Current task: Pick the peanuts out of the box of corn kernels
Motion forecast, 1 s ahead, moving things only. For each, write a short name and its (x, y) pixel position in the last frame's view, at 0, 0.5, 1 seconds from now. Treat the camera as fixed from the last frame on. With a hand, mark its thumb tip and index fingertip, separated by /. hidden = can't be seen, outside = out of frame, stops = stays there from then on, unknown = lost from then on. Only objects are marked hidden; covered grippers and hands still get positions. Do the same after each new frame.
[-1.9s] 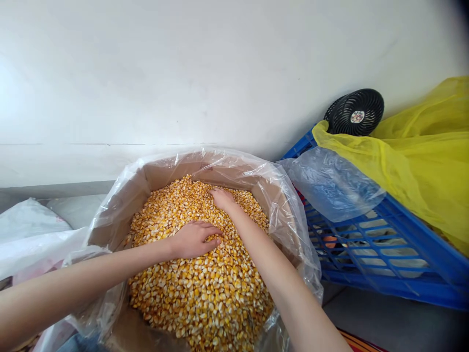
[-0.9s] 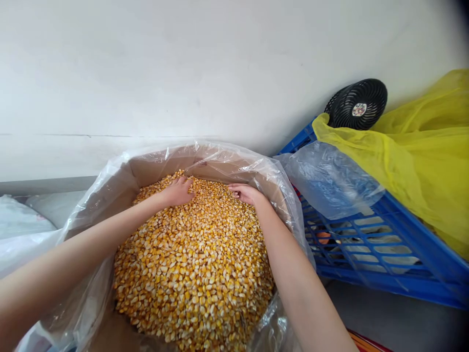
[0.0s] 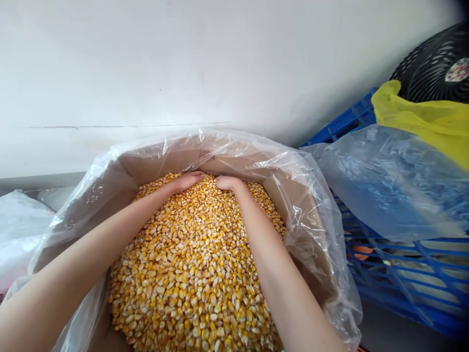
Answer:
yellow corn kernels: (195, 264) (195, 268) (197, 282)
left hand: (205, 175)/(208, 177) (203, 184)/(203, 193) (207, 200)/(208, 211)

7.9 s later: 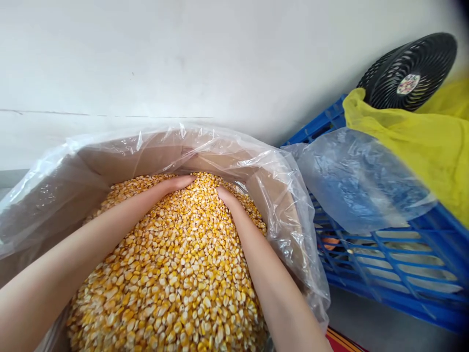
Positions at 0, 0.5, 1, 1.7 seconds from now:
yellow corn kernels: (172, 269) (174, 272) (176, 289) (175, 308)
left hand: (198, 177)/(200, 183) (197, 180)/(198, 188) (192, 208)/(200, 210) (179, 286)/(193, 247)

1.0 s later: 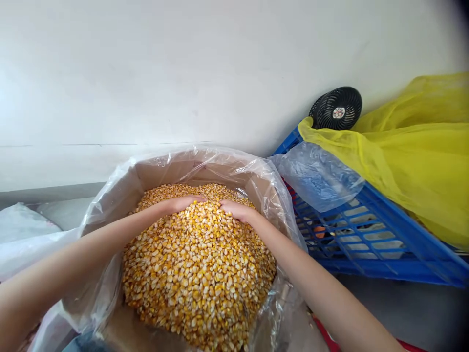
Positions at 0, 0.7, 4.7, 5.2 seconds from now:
left hand: (205, 200)/(210, 205) (201, 244)/(207, 227) (205, 207)/(208, 207) (243, 200)/(243, 197)
right hand: (220, 213)/(213, 215) (222, 248)/(209, 229) (213, 238)/(205, 219) unknown

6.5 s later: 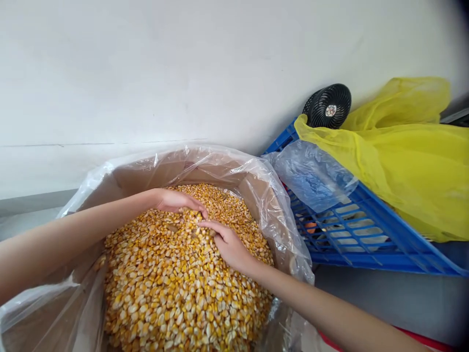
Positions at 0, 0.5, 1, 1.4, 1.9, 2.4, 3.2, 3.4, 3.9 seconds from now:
yellow corn kernels: (186, 268) (196, 281) stops
left hand: (203, 210)/(207, 218) (196, 204)/(204, 207) (184, 204)/(187, 202) (172, 199)/(177, 194) (179, 192)/(178, 192) (181, 190)/(182, 190) (181, 207)/(172, 207) (175, 222)/(163, 219) (177, 196)/(186, 200)
right hand: (217, 236)/(197, 223) (233, 206)/(217, 200) (230, 199)/(226, 196) (224, 191)/(224, 194) (215, 188)/(218, 199) (214, 207)/(216, 209) (210, 197)/(217, 205) (197, 216)/(203, 219) (200, 240)/(198, 238)

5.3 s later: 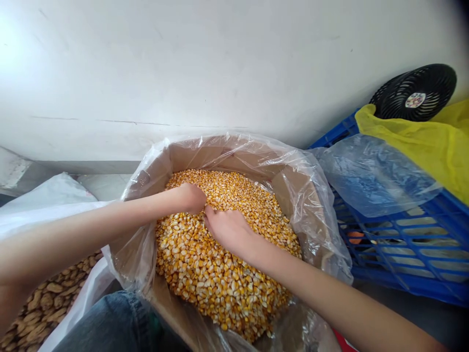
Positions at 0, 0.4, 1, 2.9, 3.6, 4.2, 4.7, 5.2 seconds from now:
handful of peanuts in shells: hidden hidden (240, 223) (236, 202) (225, 184) (204, 176) hidden hidden
handful of peanuts in shells: hidden hidden (278, 176) hidden (270, 175) (265, 167) (222, 182) hidden
left hand: (198, 207)/(197, 210) (207, 201)/(204, 204) (246, 233)/(238, 231) (253, 193)/(244, 204) (238, 174)/(235, 180) (222, 163)/(217, 171) unknown
right hand: (208, 218)/(208, 213) (210, 210)/(210, 209) (276, 153)/(277, 172) (274, 217)/(270, 215) (262, 167)/(260, 170) (258, 166)/(257, 165) (208, 174)/(203, 176) outside/(21, 226)

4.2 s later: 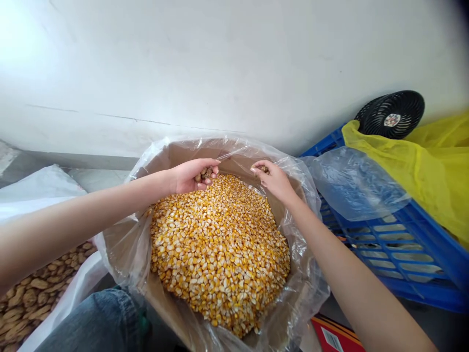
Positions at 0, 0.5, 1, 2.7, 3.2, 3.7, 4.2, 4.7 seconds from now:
handful of peanuts in shells: (262, 170) (224, 181) hidden hidden hidden hidden hidden hidden
right hand: (255, 170)/(255, 168) (211, 172)/(205, 174) outside/(23, 213) (261, 200)/(262, 201) unknown

